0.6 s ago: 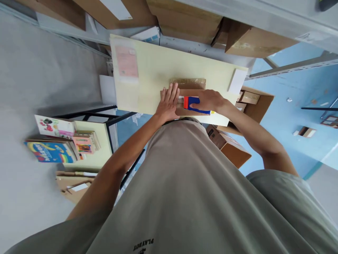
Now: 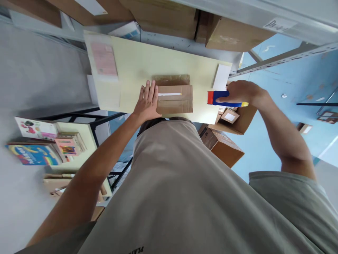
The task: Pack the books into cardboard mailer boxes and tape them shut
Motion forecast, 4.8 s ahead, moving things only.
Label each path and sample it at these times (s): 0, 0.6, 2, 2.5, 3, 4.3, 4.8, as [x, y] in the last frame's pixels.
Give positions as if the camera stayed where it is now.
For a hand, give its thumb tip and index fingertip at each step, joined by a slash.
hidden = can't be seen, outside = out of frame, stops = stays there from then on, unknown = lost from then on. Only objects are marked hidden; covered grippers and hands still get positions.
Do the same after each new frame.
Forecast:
small brown cardboard mailer box: [173, 95] [162, 91] [153, 97] [152, 92] [148, 86] [148, 76] [147, 75]
orange and blue tape dispenser: [225, 99] [192, 97] outside outside stops
left hand: [172, 113]/[162, 85] [158, 109]/[147, 79] [166, 62]/[159, 27] [147, 97]/[141, 97] [133, 95]/[135, 99] [126, 75]/[131, 79] [139, 86]/[130, 70]
right hand: [216, 102]/[228, 97] [184, 100]/[187, 98] outside [167, 96]/[178, 92] [177, 101]/[179, 94] [181, 84]/[184, 84] [168, 89]/[176, 68]

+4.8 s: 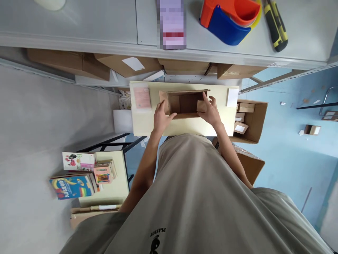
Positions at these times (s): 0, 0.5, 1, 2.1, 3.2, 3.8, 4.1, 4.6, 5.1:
pink book in translucent sleeve: [142, 97] [142, 97] [140, 96] [166, 96] [178, 94] [187, 104] [184, 104] [190, 104] [190, 104]
left hand: [175, 112]/[168, 102] [179, 116]/[165, 96] [151, 102]/[141, 98] [164, 107]/[166, 101] [177, 94]/[168, 84] [176, 98]/[169, 83] [176, 100]/[171, 84] [168, 104]/[162, 90] [183, 118]/[176, 101]
right hand: [196, 111]/[201, 95] [204, 109]/[205, 100] [209, 107]/[217, 99] [176, 107]/[176, 100] unknown

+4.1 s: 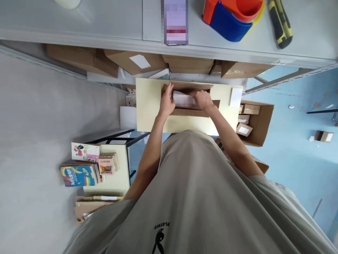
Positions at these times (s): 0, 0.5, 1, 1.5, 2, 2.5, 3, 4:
small brown cardboard mailer box: [190, 99] [191, 99] [191, 100] [190, 99] [189, 106] [188, 110] stops
orange and blue tape dispenser: [232, 16] [232, 16] [232, 16] [232, 16] [232, 16] [232, 16] [229, 12] [179, 114]
left hand: [178, 97]/[174, 80] [171, 100]/[165, 86] [185, 115]/[178, 98] [175, 101]/[175, 94] [173, 106]/[174, 103] [171, 111]/[173, 111] [195, 56]/[204, 49] [174, 122]/[175, 119]
right hand: [195, 97]/[191, 96] [209, 100]/[206, 92] [204, 96]/[212, 84] [206, 99]/[206, 101] [207, 104]/[206, 104] [205, 111]/[205, 111] [224, 27]/[236, 5] [171, 124]/[181, 119]

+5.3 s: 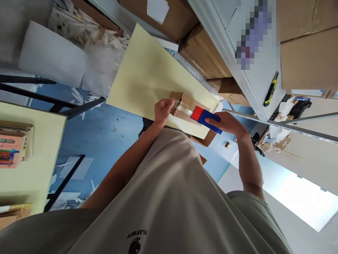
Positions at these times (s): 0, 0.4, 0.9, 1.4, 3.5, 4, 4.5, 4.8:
small brown cardboard mailer box: [187, 108] [187, 108] [189, 109] [191, 110] [192, 115] [185, 102] [180, 92] [180, 92]
orange and blue tape dispenser: [207, 119] [201, 115] [199, 115] [208, 119] hidden [199, 116] [188, 128] [182, 134]
left hand: [175, 98]/[172, 103] [171, 98]/[169, 102] [177, 100]/[172, 101] [180, 103]/[178, 103] [179, 105]/[174, 111] [165, 101]/[162, 99] [174, 129]/[170, 122] [181, 148]/[178, 137]
right hand: [203, 119]/[215, 126] [195, 113]/[207, 120] [193, 114]/[204, 120] [204, 121]/[213, 127] unknown

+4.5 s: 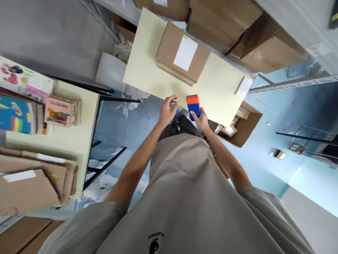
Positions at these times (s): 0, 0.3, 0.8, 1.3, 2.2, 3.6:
orange and blue tape dispenser: [203, 107] [195, 117] [203, 116] [209, 118] [216, 104] [212, 98]
left hand: [178, 99]/[177, 95] [185, 118]/[183, 109] [190, 124]/[188, 110] [199, 119]/[195, 118] [188, 87]/[184, 89] [191, 73]/[189, 78]

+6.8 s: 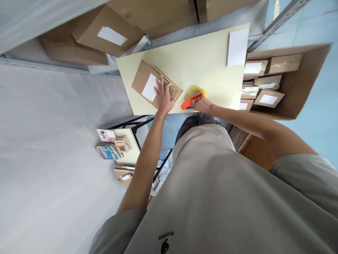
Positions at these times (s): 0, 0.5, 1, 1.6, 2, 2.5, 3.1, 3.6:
small brown cardboard mailer box: [157, 86] [155, 86] [118, 90] [118, 90] [155, 88] [134, 81] [131, 95] [128, 96]
orange and blue tape dispenser: [194, 99] [189, 79] [171, 50] outside outside outside outside hidden
left hand: [177, 93]/[173, 85] [175, 98]/[174, 85] [172, 79]/[168, 54] outside [145, 67]/[144, 64] [118, 68]/[131, 80] [133, 95]/[130, 102] [133, 94]/[129, 103]
right hand: [188, 103]/[192, 103] [182, 83]/[189, 84] [177, 61]/[192, 55] outside [187, 78]/[192, 84] [174, 84]/[170, 90] [152, 85]/[164, 98] [146, 90]/[166, 99]

